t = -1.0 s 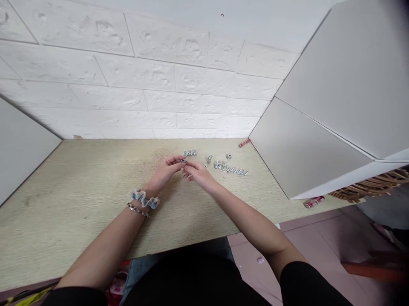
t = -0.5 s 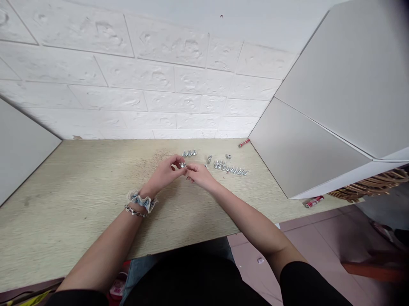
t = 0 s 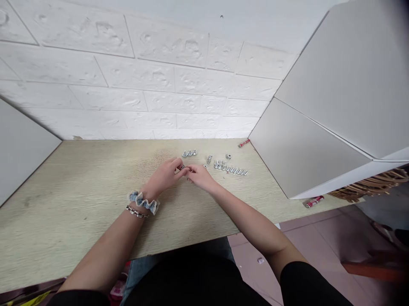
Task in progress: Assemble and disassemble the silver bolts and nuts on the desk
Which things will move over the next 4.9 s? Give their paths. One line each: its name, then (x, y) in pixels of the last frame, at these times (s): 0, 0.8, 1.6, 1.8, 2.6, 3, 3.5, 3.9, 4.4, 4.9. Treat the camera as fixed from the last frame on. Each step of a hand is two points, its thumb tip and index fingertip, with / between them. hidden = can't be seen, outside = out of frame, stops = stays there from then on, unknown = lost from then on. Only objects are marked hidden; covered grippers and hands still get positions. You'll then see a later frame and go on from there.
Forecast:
silver bolt: (181, 167) (182, 165) (179, 164) (185, 167) (185, 167) (185, 167) (177, 160) (187, 167) (183, 167) (180, 164)
silver hex nut: hidden hidden (181, 165) (186, 167) (187, 168) (187, 167) (179, 160) (189, 168) (185, 167) (206, 159)
left hand: (187, 169)/(180, 172) (185, 163)/(174, 172) (181, 161)/(171, 170) (187, 164)/(176, 173) (187, 163)/(178, 173) (187, 165)/(176, 173) (176, 157)/(167, 168) (186, 165)/(177, 174) (183, 164)/(174, 173) (180, 159)/(174, 171)
right hand: (183, 171)/(182, 175) (182, 174)/(175, 164) (190, 165)/(187, 173) (187, 175)/(181, 161) (192, 158)/(181, 177) (200, 153)/(187, 158) (198, 154)/(195, 178) (194, 158)/(189, 176) (182, 166)/(186, 169) (205, 164)/(203, 160)

